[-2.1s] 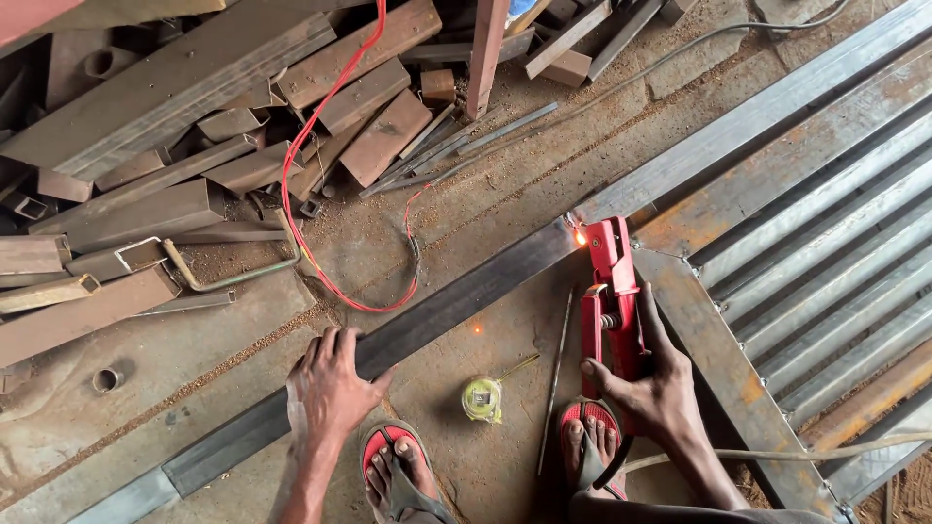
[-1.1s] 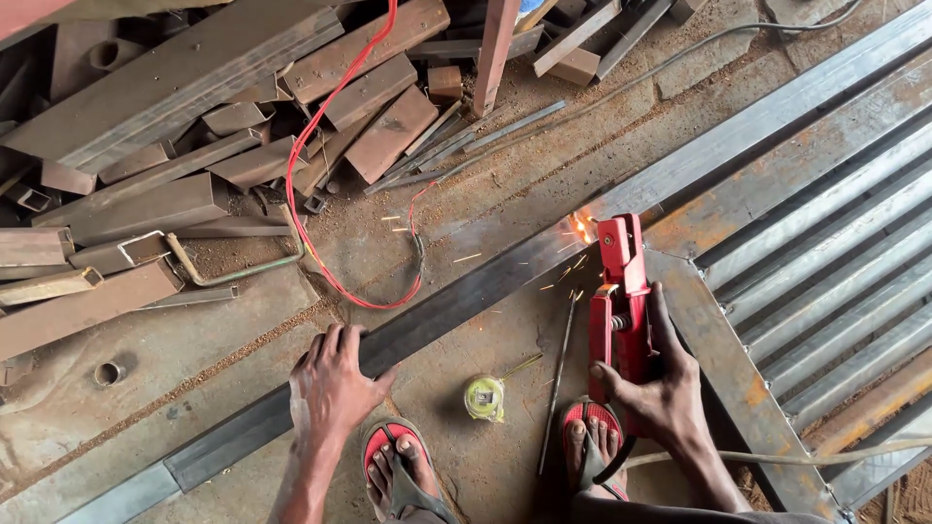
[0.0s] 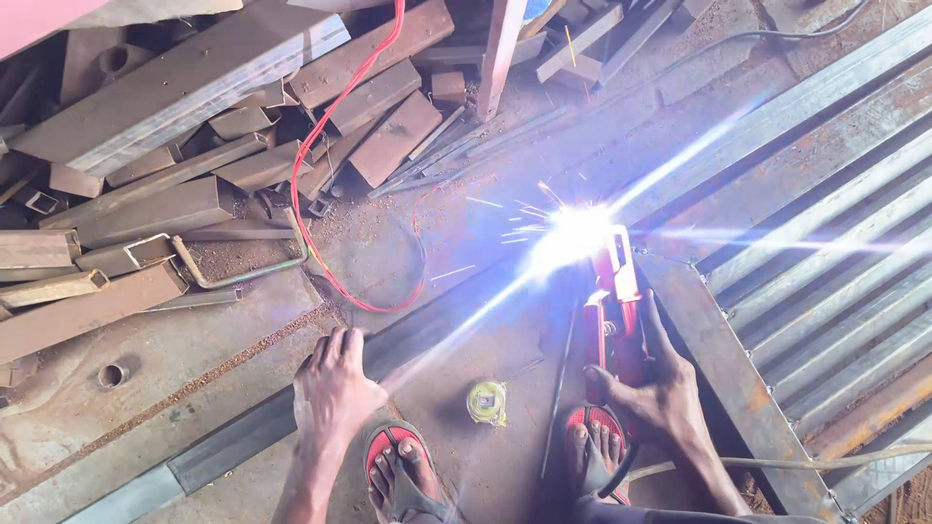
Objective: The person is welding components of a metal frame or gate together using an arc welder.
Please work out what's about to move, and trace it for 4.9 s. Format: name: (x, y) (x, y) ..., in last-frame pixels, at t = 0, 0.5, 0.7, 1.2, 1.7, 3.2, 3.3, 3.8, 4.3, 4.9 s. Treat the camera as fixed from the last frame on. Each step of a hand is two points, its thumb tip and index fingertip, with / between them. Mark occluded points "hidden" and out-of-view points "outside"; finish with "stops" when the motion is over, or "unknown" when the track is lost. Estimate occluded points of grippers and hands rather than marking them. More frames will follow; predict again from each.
red electrode holder: (617, 309) (644, 311) (659, 305) (663, 308) (659, 309) (619, 294) (617, 295) (623, 290) (626, 287) (630, 287)
left hand: (375, 371)/(359, 336) (393, 373)/(360, 321) (388, 373)/(363, 332) (390, 382)/(371, 324) (390, 382)/(368, 317) (392, 367)/(368, 324) stops
right hand: (593, 372)/(655, 291) (619, 369)/(686, 294) (628, 366)/(702, 296) (631, 371)/(708, 298) (627, 375)/(703, 299) (600, 352)/(652, 271) (598, 353)/(650, 270) (600, 349)/(657, 270) (602, 348)/(659, 269) (609, 347)/(664, 268)

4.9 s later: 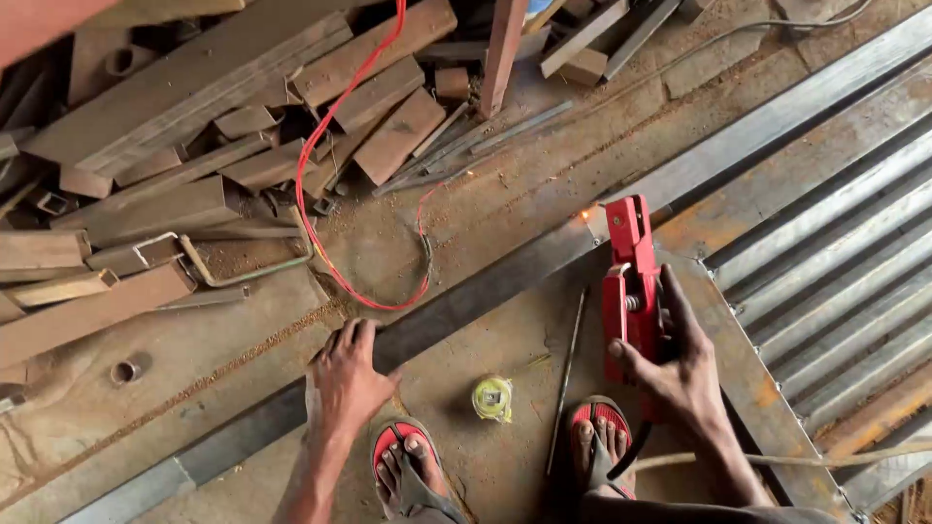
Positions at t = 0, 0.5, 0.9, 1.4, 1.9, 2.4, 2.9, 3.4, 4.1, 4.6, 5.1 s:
left hand: (402, 368)/(374, 329) (402, 366)/(377, 326) (377, 365)/(375, 326) (402, 365)/(376, 329) stops
right hand: (615, 346)/(670, 266) (606, 348)/(655, 269) (604, 348)/(651, 264) (616, 343)/(663, 268) (607, 348)/(651, 266) (617, 341)/(670, 262) (608, 346)/(657, 266) (610, 347)/(666, 264) (608, 349)/(653, 271) stops

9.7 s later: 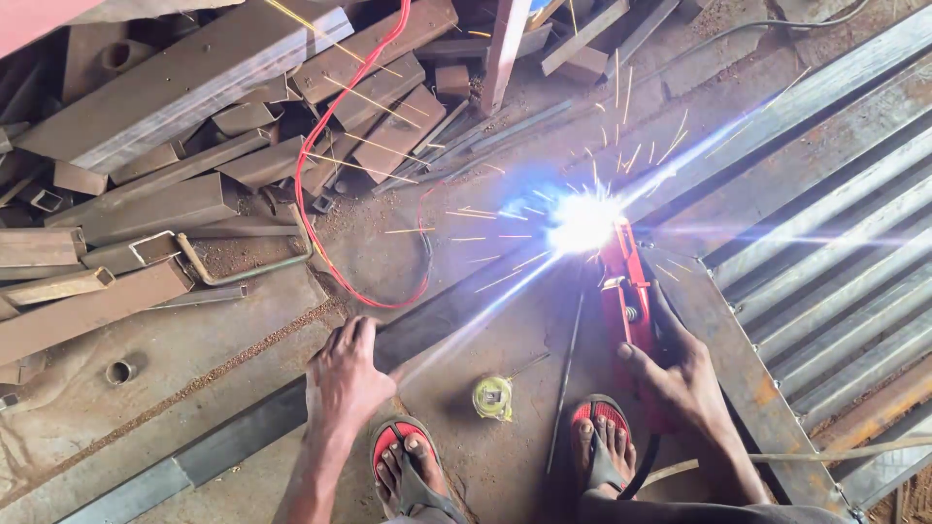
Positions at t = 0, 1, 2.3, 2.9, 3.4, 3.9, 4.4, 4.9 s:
red electrode holder: (629, 303) (629, 304) (674, 370) (699, 347) (693, 347) (699, 371) (890, 412) hidden
long square steel tube: (566, 242) (565, 242) (604, 237) (604, 237) (604, 237) (604, 237) (604, 237) (560, 230)
long welding rod: (566, 381) (566, 381) (585, 376) (596, 301) (600, 330) (583, 325) (740, 286) hidden
left hand: (410, 362)/(376, 325) (411, 361)/(376, 325) (590, 395)/(577, 388) (548, 338)/(552, 321) (567, 355)/(576, 338) (547, 328)/(546, 316) (532, 311)/(518, 260) (440, 331)/(412, 289)
right hand: (622, 351)/(655, 280) (624, 356)/(664, 296) (665, 404)/(701, 380) (684, 393)/(704, 360) (682, 398)/(702, 353) (702, 434)/(703, 354) (837, 465)/(872, 395) unknown

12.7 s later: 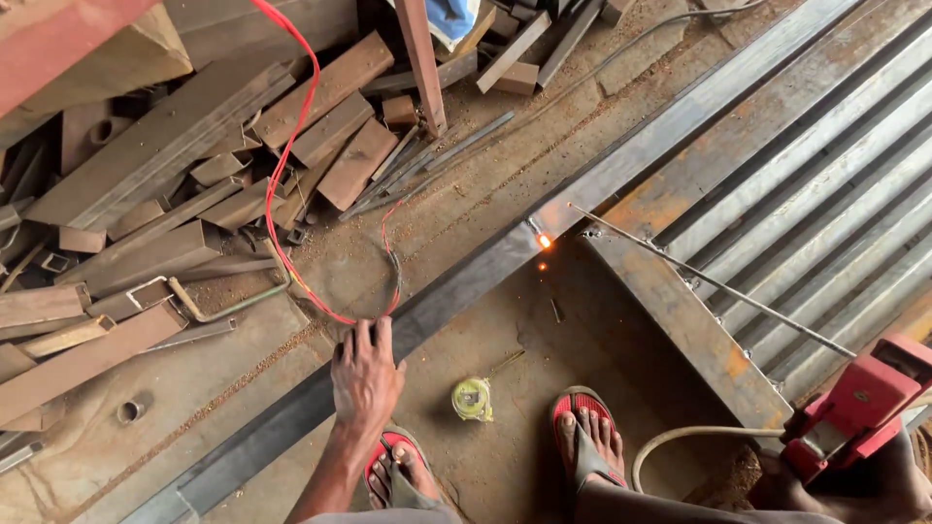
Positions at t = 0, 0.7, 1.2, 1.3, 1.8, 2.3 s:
red electrode holder: hidden (849, 420) (840, 416) (835, 415) (806, 410) (769, 407)
long welding rod: hidden (705, 291) (700, 287) (696, 288) (667, 288) (646, 291)
left hand: (401, 364)/(383, 322) (396, 377)/(387, 299) (410, 366)/(374, 319) (409, 368)/(375, 326) stops

